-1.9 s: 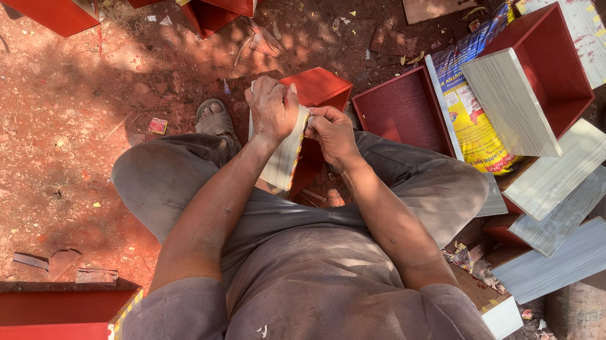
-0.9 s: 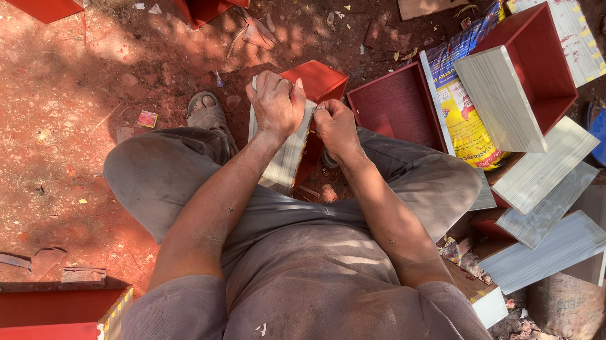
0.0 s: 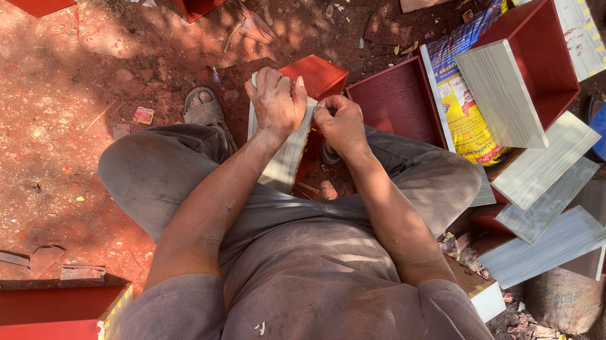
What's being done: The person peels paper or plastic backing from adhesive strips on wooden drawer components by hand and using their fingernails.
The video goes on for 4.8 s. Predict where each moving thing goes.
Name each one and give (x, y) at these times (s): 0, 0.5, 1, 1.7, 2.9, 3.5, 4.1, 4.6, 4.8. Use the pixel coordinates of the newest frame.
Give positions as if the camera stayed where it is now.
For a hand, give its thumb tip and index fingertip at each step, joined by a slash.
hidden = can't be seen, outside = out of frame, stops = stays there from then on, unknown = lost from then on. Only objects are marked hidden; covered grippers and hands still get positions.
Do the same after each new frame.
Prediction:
clear tape strip with yellow paper pieces: (312, 121) (325, 113) (315, 113) (317, 117) (317, 115) (329, 118) (315, 114) (318, 119) (313, 116)
right hand: (318, 109)/(317, 114) (330, 114)/(328, 114) (321, 112)/(316, 110) (321, 109)/(318, 113) (322, 105)/(320, 108) (334, 112)/(334, 113) (318, 105)/(317, 109) (327, 112)/(326, 114) (324, 108)/(318, 117)

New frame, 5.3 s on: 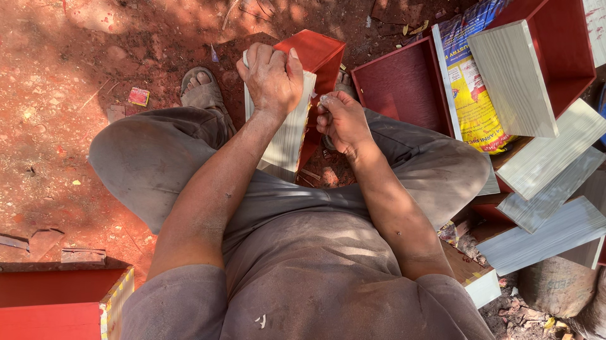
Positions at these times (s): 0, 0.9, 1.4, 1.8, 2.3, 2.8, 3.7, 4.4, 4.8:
red drawer with pale wood-grain front: (291, 100) (289, 101) (290, 102) (289, 102) (292, 100) (295, 100) (288, 102) (281, 101) (278, 102)
clear tape strip with yellow paper pieces: (319, 98) (322, 115) (330, 112) (326, 110) (343, 133) (316, 141) (316, 138) (358, 139) (356, 125)
left hand: (293, 55)/(286, 65) (288, 52)/(283, 64) (307, 55)/(276, 51) (309, 63)/(275, 44) (297, 52)/(262, 36) (296, 47)/(257, 27) (291, 46)/(256, 36) (261, 38)/(222, 37) (245, 36)/(210, 37)
right hand: (323, 95)/(324, 97) (335, 117)/(336, 119) (347, 112)/(346, 116) (350, 103)/(350, 106) (386, 122)/(387, 119) (313, 125)/(321, 138) (311, 130)/(316, 136) (381, 133)/(382, 137) (375, 111)/(375, 110)

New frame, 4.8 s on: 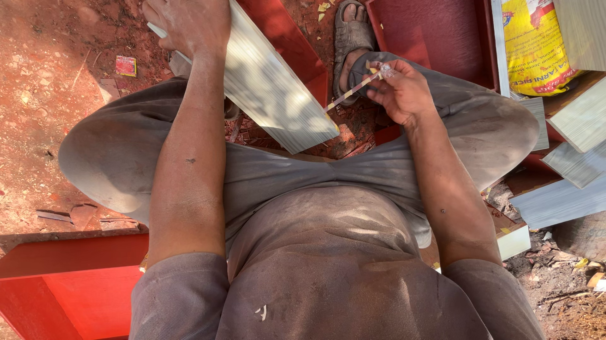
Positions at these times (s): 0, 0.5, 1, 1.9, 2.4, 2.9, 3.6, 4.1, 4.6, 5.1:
red drawer with pale wood-grain front: (265, 64) (263, 61) (261, 53) (256, 52) (291, 60) (276, 65) (276, 76) (275, 75) (273, 78) (275, 81)
clear tape strip with yellow paper pieces: (360, 85) (390, 87) (441, 74) (344, 112) (382, 90) (349, 94) (349, 92) (348, 92) (355, 94) (360, 93)
left hand: outside outside outside/(147, 1) outside outside/(189, 30) (330, 15)/(312, 20) (338, 37)/(315, 44) stops
right hand: (384, 66)/(383, 65) (433, 61)/(433, 55) (498, 43)/(484, 47) (335, 102)/(338, 101) (369, 77)/(370, 78) (346, 64)/(343, 64) (354, 59)/(353, 68) (352, 61)/(352, 68) (352, 61)/(354, 65) (363, 57)/(362, 62)

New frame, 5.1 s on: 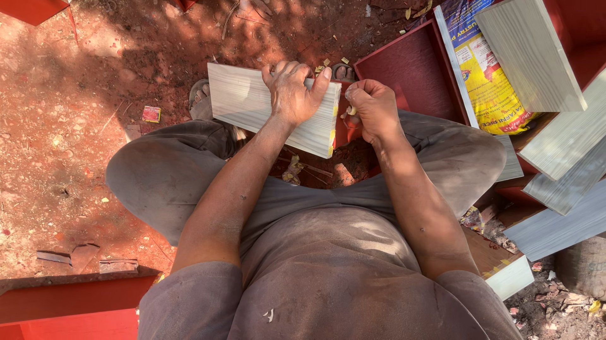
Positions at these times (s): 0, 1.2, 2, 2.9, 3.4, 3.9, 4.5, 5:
clear tape strip with yellow paper pieces: (349, 113) (358, 101) (359, 105) (347, 109) (347, 110) (352, 108) (344, 101) (344, 102)
right hand: (349, 86)/(348, 90) (352, 97)/(355, 87) (359, 98)/(354, 93) (346, 94)/(347, 96) (347, 96)/(348, 96) (347, 103)/(348, 97) (347, 102)/(350, 100) (341, 103)/(343, 99)

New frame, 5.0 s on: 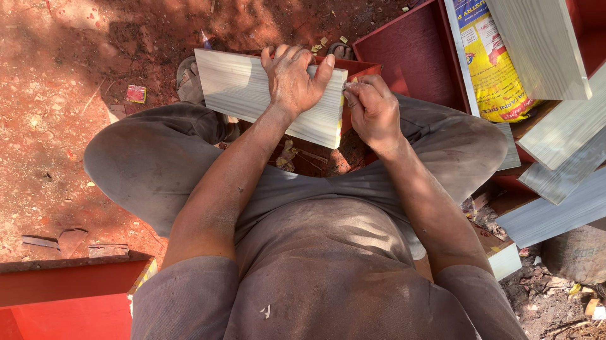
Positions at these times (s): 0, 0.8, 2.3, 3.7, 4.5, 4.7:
red drawer with pale wood-grain front: (278, 94) (278, 95) (281, 95) (303, 85) (299, 87) (298, 89)
clear tape strip with yellow paper pieces: (349, 89) (348, 92) (362, 133) (530, 252) (470, 246) (481, 225)
left hand: (331, 60)/(311, 68) (330, 61)/(310, 69) (329, 61)/(310, 70) (297, 41)/(286, 57) (288, 41)/(277, 56) (289, 45)/(278, 60)
right hand: (345, 90)/(348, 85) (349, 86)/(348, 82) (367, 126)/(366, 126) (560, 239)/(545, 235) (455, 242)/(457, 240) (448, 238)/(452, 233)

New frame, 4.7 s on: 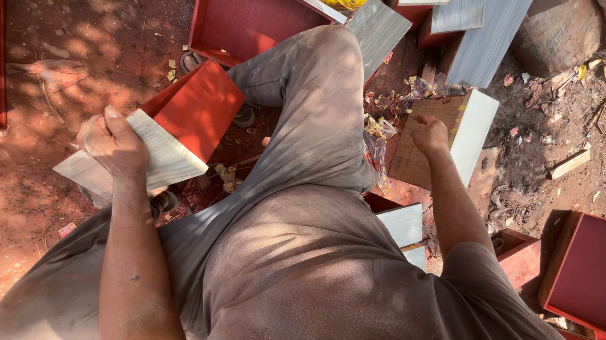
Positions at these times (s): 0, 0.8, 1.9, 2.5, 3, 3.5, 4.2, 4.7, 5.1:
red drawer with pale wood-grain front: (161, 135) (164, 161) (150, 117) (243, 0) (516, 114) (416, 116) (402, 99) stops
left hand: (110, 114)/(120, 129) (165, 132)/(159, 144) (261, 148)/(232, 142) (143, 107)/(100, 75) (179, 123)/(158, 96) (213, 156)/(202, 140) (215, 154)/(201, 142) (227, 145)/(212, 132) (171, 155)/(154, 143)
right hand: (414, 125)/(416, 118) (366, 100)/(363, 90) (140, 134)/(174, 119) outside (576, 83)/(574, 81) (425, 112)/(418, 109) (414, 92)/(410, 94) (470, 21)/(467, 20) (301, 18)/(297, 15)

